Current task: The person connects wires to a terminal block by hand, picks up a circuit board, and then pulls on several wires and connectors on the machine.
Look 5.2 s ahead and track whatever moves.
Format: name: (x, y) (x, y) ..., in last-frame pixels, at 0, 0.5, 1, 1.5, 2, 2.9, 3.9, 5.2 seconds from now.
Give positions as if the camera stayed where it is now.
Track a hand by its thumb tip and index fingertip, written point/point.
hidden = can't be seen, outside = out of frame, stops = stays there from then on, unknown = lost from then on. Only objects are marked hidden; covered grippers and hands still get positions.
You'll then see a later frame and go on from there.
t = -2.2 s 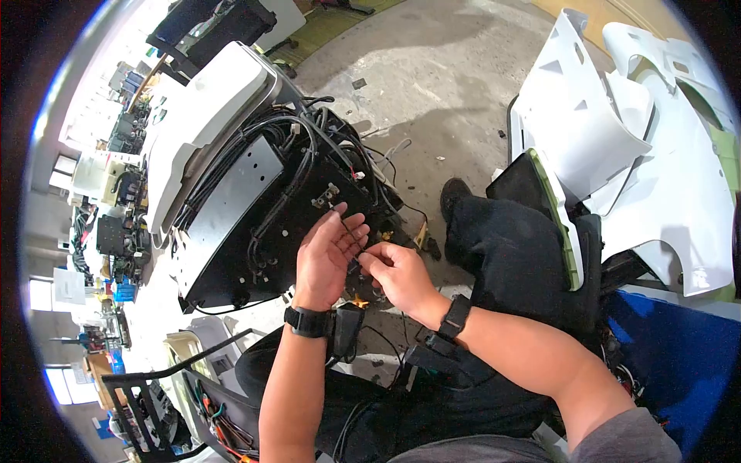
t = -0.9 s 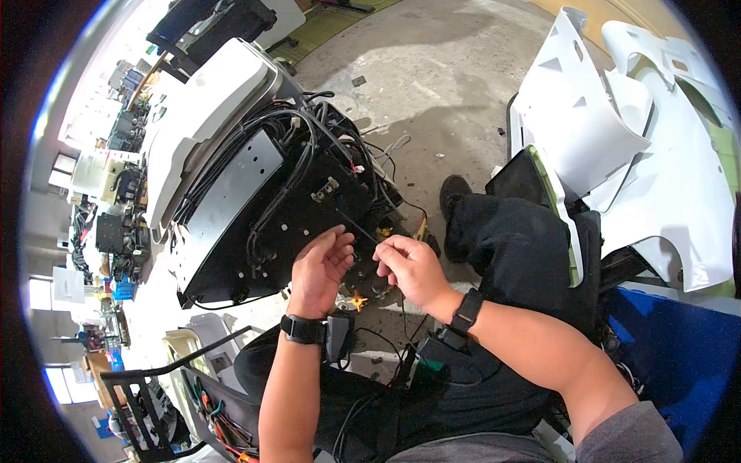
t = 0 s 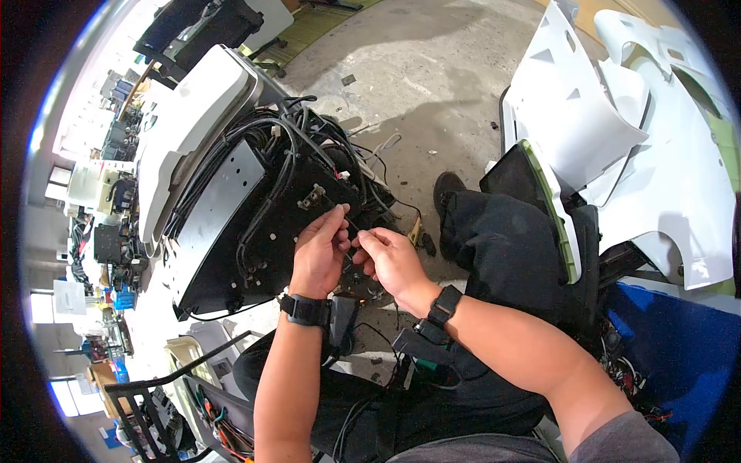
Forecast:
right hand: (362, 232)/(354, 246) (363, 233)/(355, 247) (361, 235)/(355, 249) (363, 230)/(356, 244) (363, 228)/(356, 242) (357, 235)/(356, 239) (359, 229)/(362, 233) (374, 219)/(363, 234)

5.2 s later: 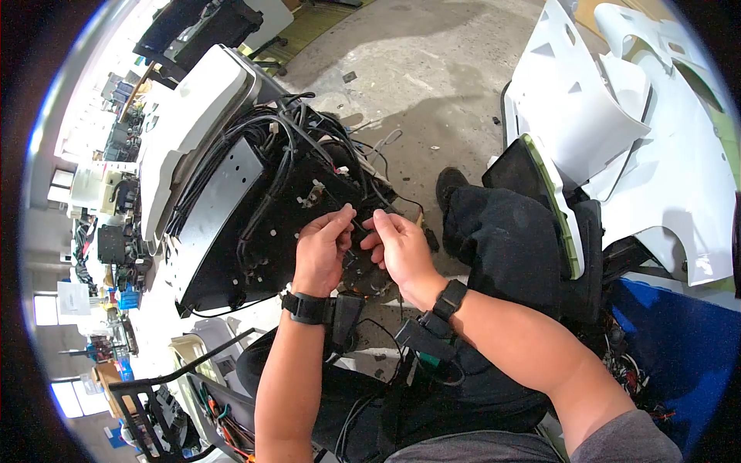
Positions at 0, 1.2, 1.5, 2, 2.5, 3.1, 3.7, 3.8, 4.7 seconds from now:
right hand: (373, 214)/(363, 229) (379, 214)/(365, 228) (378, 218)/(358, 237) (358, 226)/(350, 240) (375, 216)/(361, 233) (353, 233)/(345, 245) (377, 219)/(359, 239) stops

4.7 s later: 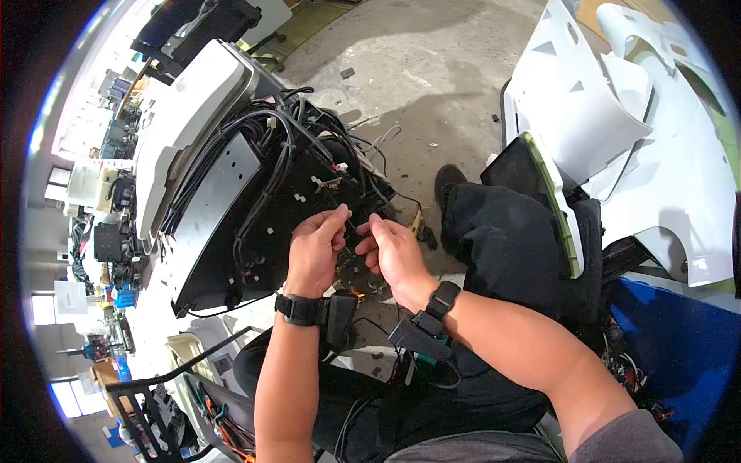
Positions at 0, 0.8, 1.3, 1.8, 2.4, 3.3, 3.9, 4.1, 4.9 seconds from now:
thin black hex key: (346, 216) (342, 216) (342, 219) (340, 216) (338, 213) (342, 218) (361, 191) hidden hidden
left hand: (343, 208)/(350, 218) (343, 211)/(345, 225) (337, 210)/(347, 217) (332, 209)/(343, 208) (315, 196)/(330, 193) (317, 191)/(328, 194) (317, 195)/(330, 195) (317, 196)/(329, 197) (318, 213)/(328, 205)
right hand: (374, 217)/(359, 232) (350, 229)/(345, 246) (371, 217)/(349, 240) (350, 234)/(343, 243) (351, 234)/(345, 245) (358, 241)/(357, 248) (370, 204)/(361, 214) (363, 187)/(352, 193) (346, 181)/(338, 189)

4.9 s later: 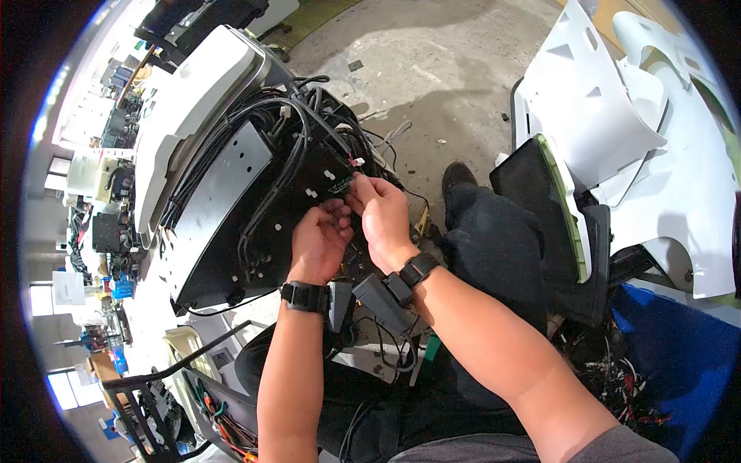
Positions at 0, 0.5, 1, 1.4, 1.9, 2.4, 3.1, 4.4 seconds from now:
thin black hex key: hidden hidden hidden (354, 215) (336, 250) (321, 281) hidden (272, 327)
small green circuit board: (343, 184) (345, 189) (347, 235) (361, 261) (343, 287) (330, 309) (337, 319) (298, 374)
left hand: (329, 209)/(339, 201) (332, 201)/(335, 206) (344, 241)/(350, 243) (306, 266)/(327, 263) (177, 398)/(183, 363) (296, 455)/(293, 446) (311, 435)/(312, 435) (305, 371)/(302, 358)
right hand: (360, 177)/(351, 185) (363, 179)/(352, 192) (369, 216)/(359, 225) (376, 232)/(370, 243) (350, 252)/(350, 262) (328, 278)/(330, 288) (338, 290)/(342, 299) (312, 341)/(307, 351)

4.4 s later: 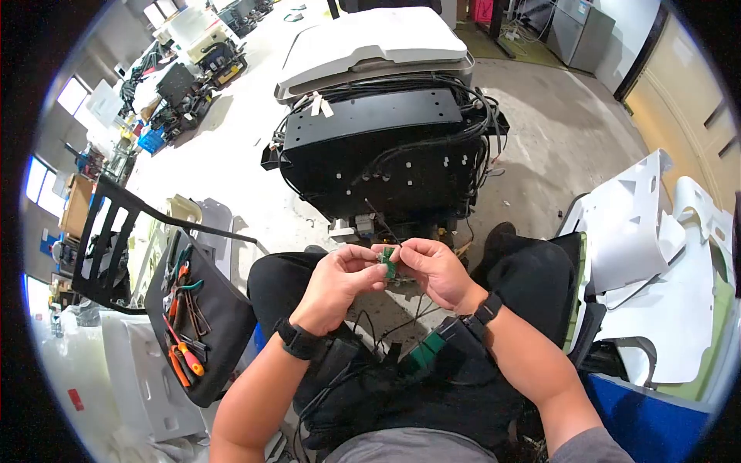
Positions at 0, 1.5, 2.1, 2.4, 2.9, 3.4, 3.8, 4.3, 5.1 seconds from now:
thin black hex key: (379, 220) hidden hidden hidden (481, 214) (491, 210) (458, 208) (450, 256) (429, 225)
small green circuit board: (388, 262) (403, 245) (405, 229) (436, 237) (599, 300) (567, 414) hidden hidden hidden
black cable bundle: (408, 147) (408, 147) (408, 147) (408, 147) (408, 147) (408, 147) hidden hidden (417, 161)
left hand: (384, 267)/(379, 260) (403, 263)/(397, 235) (400, 246)/(402, 225) (409, 238)/(418, 211) (481, 233)/(486, 212) (490, 233)/(499, 220) (473, 245)/(477, 233) (440, 255)/(445, 245) (369, 184)/(374, 184)
right hand: (405, 248)/(390, 256) (422, 236)/(411, 243) (413, 238)/(408, 255) (472, 226)/(461, 240) (605, 317)/(598, 312) (568, 419)/(563, 418) (598, 395)/(592, 394) (489, 244)/(482, 247) (430, 233)/(430, 238)

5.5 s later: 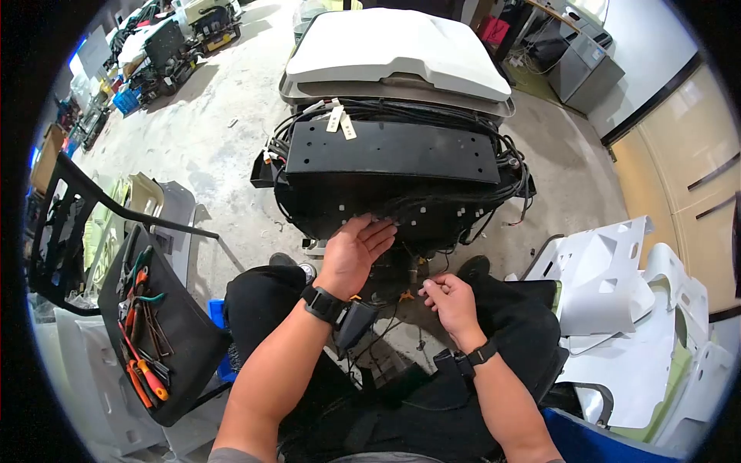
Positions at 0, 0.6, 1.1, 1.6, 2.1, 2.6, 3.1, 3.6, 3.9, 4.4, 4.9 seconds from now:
thin black hex key: (427, 268) (419, 256) (425, 260) (435, 258) (438, 276) (418, 283) (416, 284) (422, 278) (420, 280) (426, 277) (437, 274)
black cable bundle: (419, 200) (422, 200) (431, 193) (425, 191) (430, 184) (433, 187) (434, 185) (445, 190) stops
left hand: (363, 214)/(376, 218) (363, 217)/(369, 213) (371, 223)/(372, 216) (391, 223)/(378, 210) (418, 225)/(400, 216) (430, 220)/(419, 202) (435, 213)/(419, 199) (434, 218)/(423, 209) (431, 223)/(418, 209) (423, 218)/(414, 200) (439, 201)/(422, 207)

